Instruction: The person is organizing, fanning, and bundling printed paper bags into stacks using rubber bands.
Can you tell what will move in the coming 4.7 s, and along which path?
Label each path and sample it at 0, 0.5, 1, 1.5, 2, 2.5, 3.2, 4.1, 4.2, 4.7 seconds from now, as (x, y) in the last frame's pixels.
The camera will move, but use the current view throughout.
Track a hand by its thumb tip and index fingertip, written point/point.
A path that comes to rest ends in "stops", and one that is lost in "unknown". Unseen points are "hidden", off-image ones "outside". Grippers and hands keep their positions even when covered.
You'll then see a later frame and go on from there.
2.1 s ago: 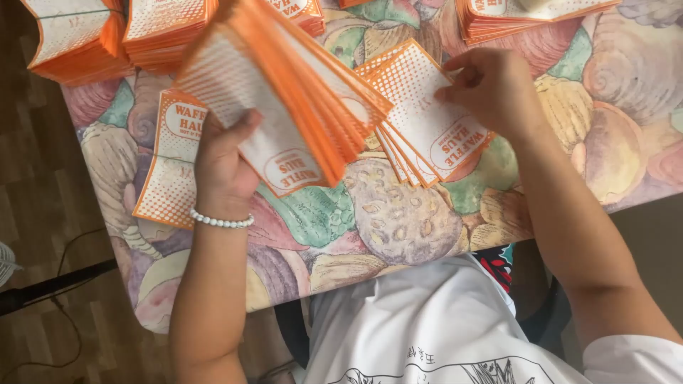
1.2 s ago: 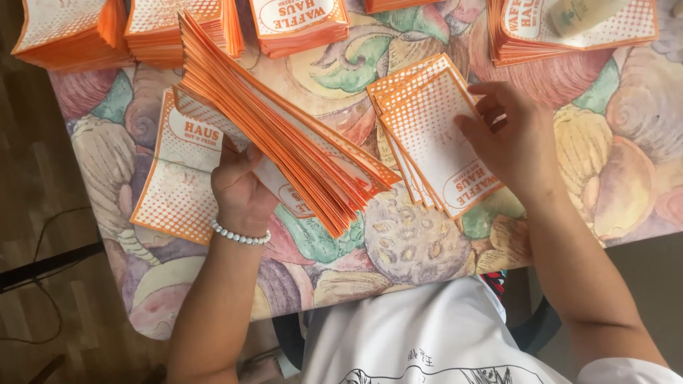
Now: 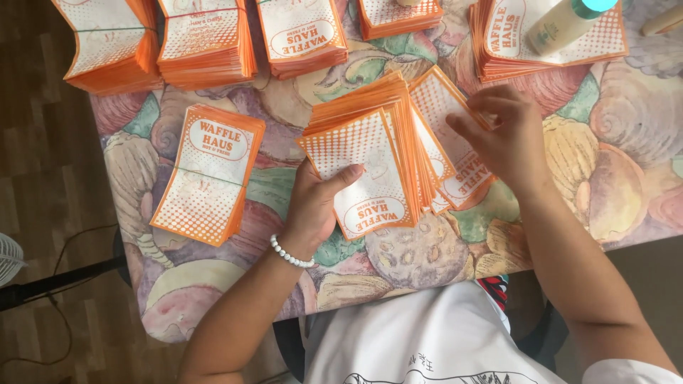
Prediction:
thick stack of orange and white paper bags: (365, 162) (362, 164) (363, 168) (372, 174) (372, 197) (424, 251) (437, 281) (345, 153) (347, 154) (360, 162)
left hand: (363, 168)/(351, 143) (363, 170)/(350, 146) (358, 177)/(348, 147) (368, 186)/(361, 151) (368, 207)/(369, 140) (397, 286)/(393, 251) (383, 256)/(408, 269) (345, 163)/(323, 134) (342, 163)/(323, 137) (360, 175)/(347, 148)
right hand: (451, 117)/(463, 104) (442, 125)/(450, 126) (446, 134)/(456, 122) (451, 157)/(461, 146) (417, 187)/(447, 178) (432, 201)/(462, 199) (496, 163)/(494, 139) (458, 119)/(455, 106) (462, 109)/(492, 74) (441, 126)/(456, 129)

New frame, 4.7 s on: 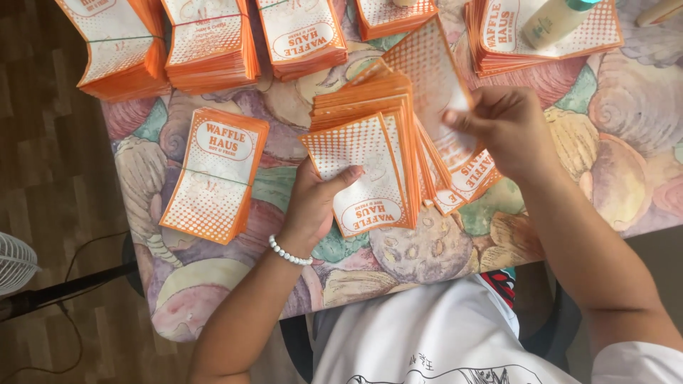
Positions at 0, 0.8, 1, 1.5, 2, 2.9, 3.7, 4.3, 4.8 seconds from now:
left hand: (363, 170)/(350, 144) (364, 168)/(352, 145) (365, 169)/(355, 145) (363, 170)/(357, 147) (364, 171)/(356, 148) (365, 171)/(356, 150) (363, 170)/(356, 150) (363, 171)/(355, 149) (369, 174)/(361, 153)
right hand: (441, 120)/(455, 123) (447, 107)/(475, 67) (418, 148)/(418, 139) (437, 138)/(423, 113) (449, 119)/(449, 82) (445, 118)/(462, 125) (447, 108)/(482, 61) (452, 101)/(477, 67) (433, 132)/(448, 132)

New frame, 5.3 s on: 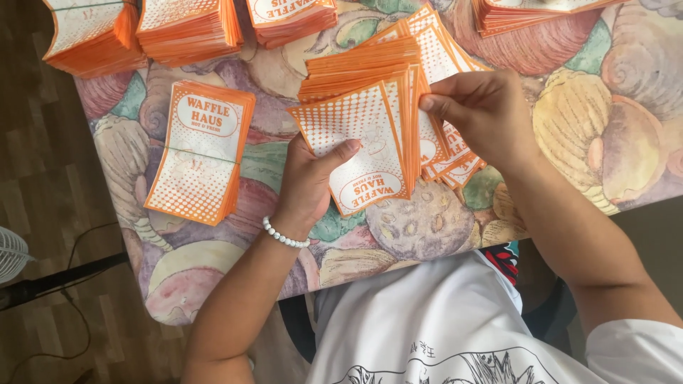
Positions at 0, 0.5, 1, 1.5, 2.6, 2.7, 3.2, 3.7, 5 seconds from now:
right hand: (420, 100)/(421, 98) (441, 93)/(449, 50) (461, 57)/(467, 35) (442, 82)/(461, 31) (436, 70)/(467, 21) (429, 93)/(423, 57) (435, 76)/(457, 23) (448, 55)/(450, 39) (406, 110)/(423, 109)

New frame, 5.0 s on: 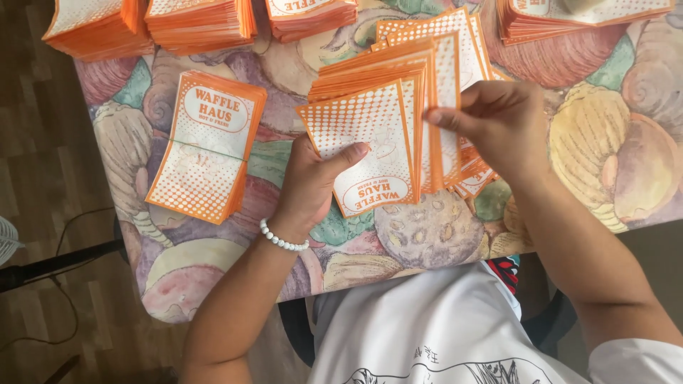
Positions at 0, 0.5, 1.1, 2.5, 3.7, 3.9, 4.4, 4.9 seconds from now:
right hand: (426, 116)/(444, 117) (463, 75)/(496, 49) (462, 73)/(480, 47) (438, 109)/(442, 82) (439, 117)/(453, 64) (473, 70)/(509, 29) (456, 97)/(465, 85) (456, 116)/(471, 76)

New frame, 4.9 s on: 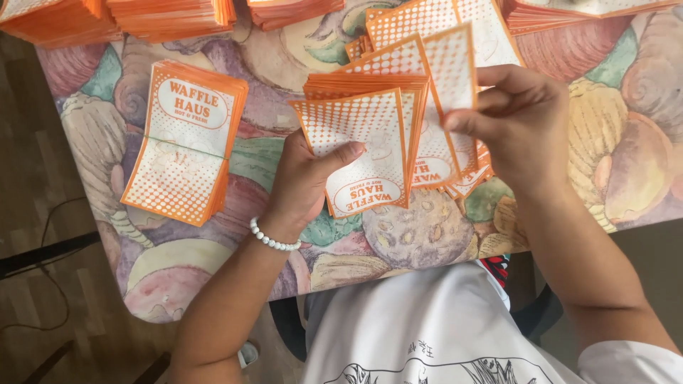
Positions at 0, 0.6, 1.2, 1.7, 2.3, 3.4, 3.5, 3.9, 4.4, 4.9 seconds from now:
right hand: (445, 122)/(462, 79) (472, 73)/(514, 1) (451, 83)/(500, 26) (459, 77)/(510, 25) (464, 66)/outside (484, 58)/(515, 20) (482, 64)/outside (448, 108)/(454, 87) (488, 83)/(512, 55) (485, 68)/(508, 21)

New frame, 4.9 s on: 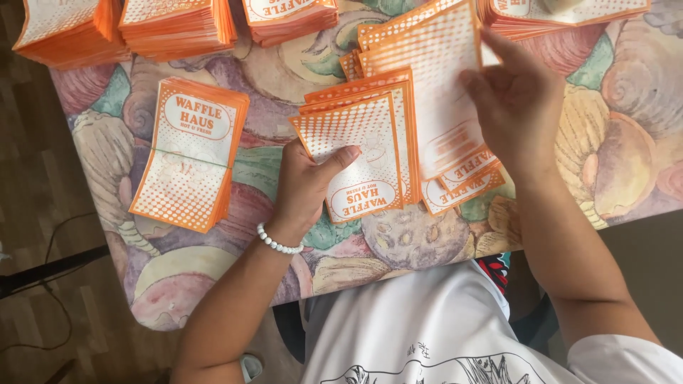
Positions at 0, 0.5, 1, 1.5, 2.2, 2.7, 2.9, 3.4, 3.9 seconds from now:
thick stack of orange and white paper bags: (357, 151) (356, 149) (358, 151) (360, 149) (357, 151) (355, 155) (354, 153) (337, 150) (435, 152)
loose pile of orange and white paper bags: (443, 107) (443, 107) (443, 107) (443, 107) (443, 107) (443, 107) (443, 107) (443, 107) (417, 100)
left hand: (358, 150)/(351, 133) (360, 149)/(354, 135) (360, 149)/(352, 131) (359, 148)/(354, 136) (359, 150)/(353, 135) (360, 148)/(352, 138) (359, 148)/(353, 134) (340, 149)/(328, 128) (404, 147)/(355, 111)
right hand: (466, 73)/(483, 31) (429, 118)/(439, 79) (411, 132)/(420, 83) (431, 117)/(452, 35) (421, 122)/(434, 67) (418, 120)/(442, 55) (470, 62)/(514, 15) (455, 90)/(527, 5) (445, 103)/(478, 98)

